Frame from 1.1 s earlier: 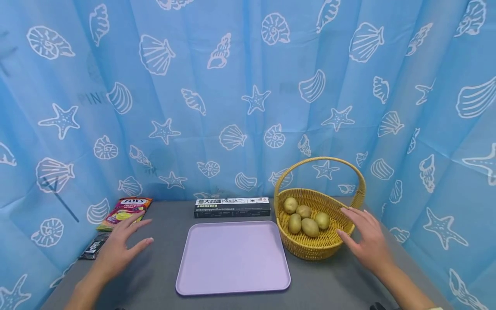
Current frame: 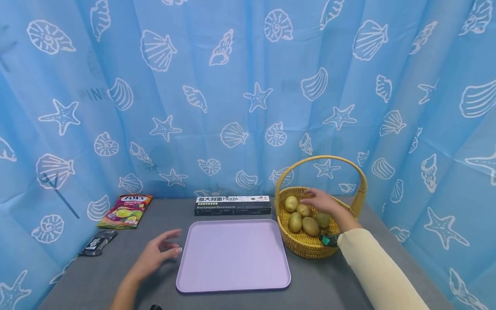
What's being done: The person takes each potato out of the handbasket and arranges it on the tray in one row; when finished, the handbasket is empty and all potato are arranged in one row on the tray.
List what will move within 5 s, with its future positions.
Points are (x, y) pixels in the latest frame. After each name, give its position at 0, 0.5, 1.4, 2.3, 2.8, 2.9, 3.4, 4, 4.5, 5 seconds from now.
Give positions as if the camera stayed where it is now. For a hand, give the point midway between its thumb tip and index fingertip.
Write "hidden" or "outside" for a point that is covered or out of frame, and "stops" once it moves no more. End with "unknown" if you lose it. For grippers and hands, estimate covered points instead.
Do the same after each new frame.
potato: (304, 210) (302, 210) (303, 203) (276, 213) (246, 228) (239, 230) (210, 245) (192, 253) stops
left hand: (186, 239) (188, 248) (190, 253) stops
right hand: (307, 196) (304, 210) (303, 200) (275, 214) (246, 230) (240, 233) (212, 247) (194, 254) (203, 252) (232, 238)

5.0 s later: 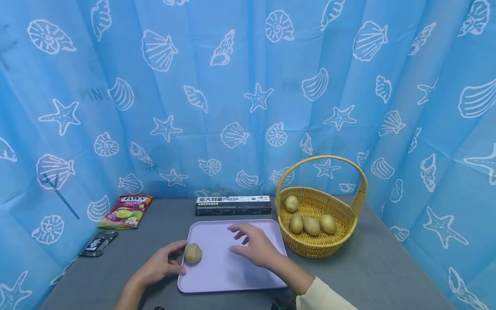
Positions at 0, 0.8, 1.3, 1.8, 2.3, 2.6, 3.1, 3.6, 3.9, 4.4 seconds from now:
potato: (296, 223) (296, 223) (296, 223) (296, 224) (293, 216) (292, 209) (286, 216) (256, 233) (235, 243) (214, 251)
right hand: (233, 238) (290, 208) (294, 215) (297, 226) (294, 217) (293, 210) (287, 218) (257, 234) (235, 243) (214, 251)

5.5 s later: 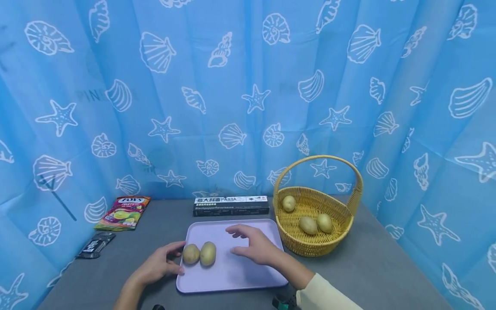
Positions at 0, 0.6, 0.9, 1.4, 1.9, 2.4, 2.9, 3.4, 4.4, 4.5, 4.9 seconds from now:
potato: (288, 203) (288, 203) (288, 203) (288, 203) (289, 204) (288, 210) (289, 208) (284, 216) (236, 246) (232, 248) (225, 251)
right hand: (233, 240) (280, 213) (291, 201) (294, 196) (290, 203) (290, 211) (291, 209) (287, 217) (240, 247) (236, 248) (228, 251)

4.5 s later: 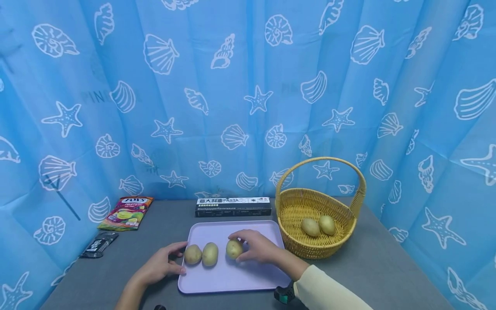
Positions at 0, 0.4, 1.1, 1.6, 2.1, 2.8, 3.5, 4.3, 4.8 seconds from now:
potato: (310, 226) (310, 226) (310, 226) (310, 226) (310, 226) (311, 229) (300, 215) (268, 226) (247, 245)
right hand: (238, 250) (230, 252) (241, 240) (265, 223) (292, 210) (306, 228) (300, 219) (267, 228) (247, 245)

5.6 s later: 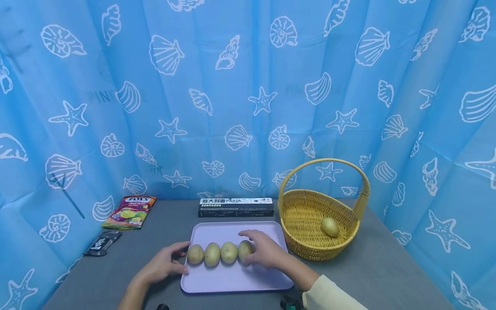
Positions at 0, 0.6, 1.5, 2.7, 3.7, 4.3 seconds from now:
potato: (329, 226) (329, 226) (329, 229) (294, 220) (263, 249) (263, 251)
right hand: (246, 247) (280, 222) (321, 224) (295, 221) (265, 246) (264, 249)

